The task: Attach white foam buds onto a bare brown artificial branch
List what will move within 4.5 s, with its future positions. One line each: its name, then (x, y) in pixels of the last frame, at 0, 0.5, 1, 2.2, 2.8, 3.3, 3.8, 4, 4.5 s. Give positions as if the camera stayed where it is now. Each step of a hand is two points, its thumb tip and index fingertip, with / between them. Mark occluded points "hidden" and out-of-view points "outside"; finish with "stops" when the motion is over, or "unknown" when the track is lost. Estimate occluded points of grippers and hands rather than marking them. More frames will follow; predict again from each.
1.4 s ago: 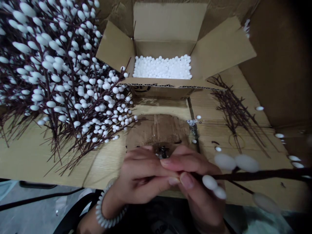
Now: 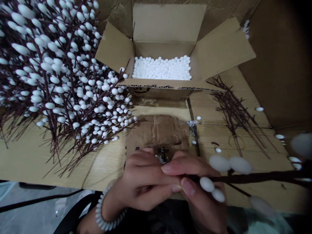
brown branch with white foam buds: (233, 179) (232, 183) (225, 176) (227, 153) (221, 155) (209, 149) (208, 149) (208, 150) (209, 155)
left hand: (186, 190)/(183, 189) (186, 197)/(183, 195) (183, 195)/(176, 191) (189, 188)/(171, 174) (182, 179)/(171, 179) (180, 179)/(170, 179) (178, 175)/(154, 181) (179, 176)/(152, 180) (179, 178)/(162, 183)

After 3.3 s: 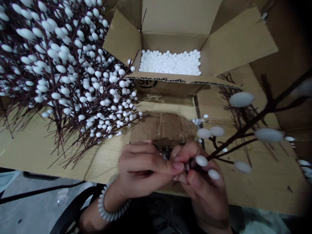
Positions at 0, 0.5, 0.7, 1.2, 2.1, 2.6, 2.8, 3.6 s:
brown branch with white foam buds: (224, 146) (222, 146) (223, 147) (223, 152) (225, 152) (225, 151) (225, 151) (229, 144)
left hand: (191, 175)/(180, 175) (188, 171)/(162, 176) (189, 173)/(160, 176) (190, 174)/(171, 178) (189, 176)/(173, 178) (192, 177)/(173, 176) (196, 179)/(166, 176) (166, 141)/(169, 158)
right hand: (189, 171)/(179, 166) (182, 173)/(177, 168) (183, 174)/(178, 168) (183, 178)/(181, 172) (182, 181)/(182, 173) (184, 181)/(182, 173) (183, 180)/(180, 172) (179, 165)/(181, 158)

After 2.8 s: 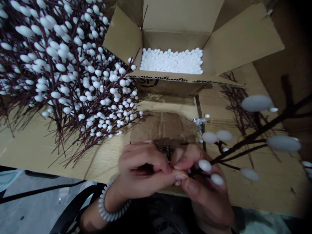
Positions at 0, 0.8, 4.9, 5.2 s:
brown branch with white foam buds: (228, 153) (232, 145) hidden (243, 167)
left hand: (198, 180)/(167, 177) (167, 141)/(170, 158) (174, 153)/(167, 169) (174, 152)/(168, 168)
right hand: (185, 181)/(182, 173) (180, 166)/(182, 159) unknown

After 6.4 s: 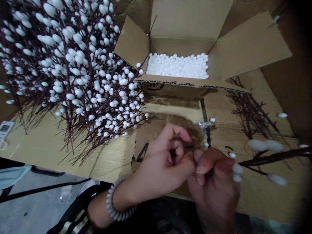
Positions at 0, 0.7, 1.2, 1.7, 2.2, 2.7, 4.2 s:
brown branch with white foam buds: (258, 161) (257, 168) (264, 174) (263, 177) (251, 169) (248, 164) (250, 159)
left hand: (200, 159)/(190, 144) (173, 137)/(168, 136) (166, 157)/(155, 146) (182, 179)/(156, 158) (183, 181)/(160, 160) (184, 179)/(160, 160) (173, 182)/(156, 157)
right hand: (220, 155)/(199, 174) (214, 165)/(198, 170) (215, 171)/(201, 177) (207, 163)/(199, 157) (185, 161)/(184, 150) (180, 160)/(184, 151) (187, 156)/(190, 142)

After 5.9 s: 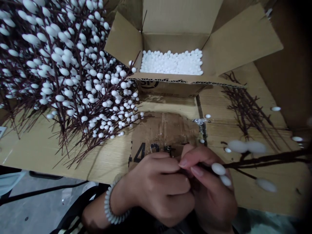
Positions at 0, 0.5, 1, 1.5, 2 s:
brown branch with white foam buds: (244, 163) (245, 171) (237, 168) (238, 177) (239, 176)
left hand: (187, 189)/(166, 202) (175, 186)/(161, 205) (159, 205)/(143, 207) (160, 210)/(136, 209) (162, 214)/(137, 209)
right hand: (193, 163)/(185, 169) (186, 170)/(177, 169) (175, 176)/(169, 175) (168, 176)/(167, 179) (171, 174)/(169, 176)

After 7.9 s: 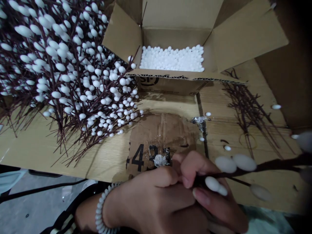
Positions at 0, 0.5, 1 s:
brown branch with white foam buds: hidden (241, 169) (247, 192)

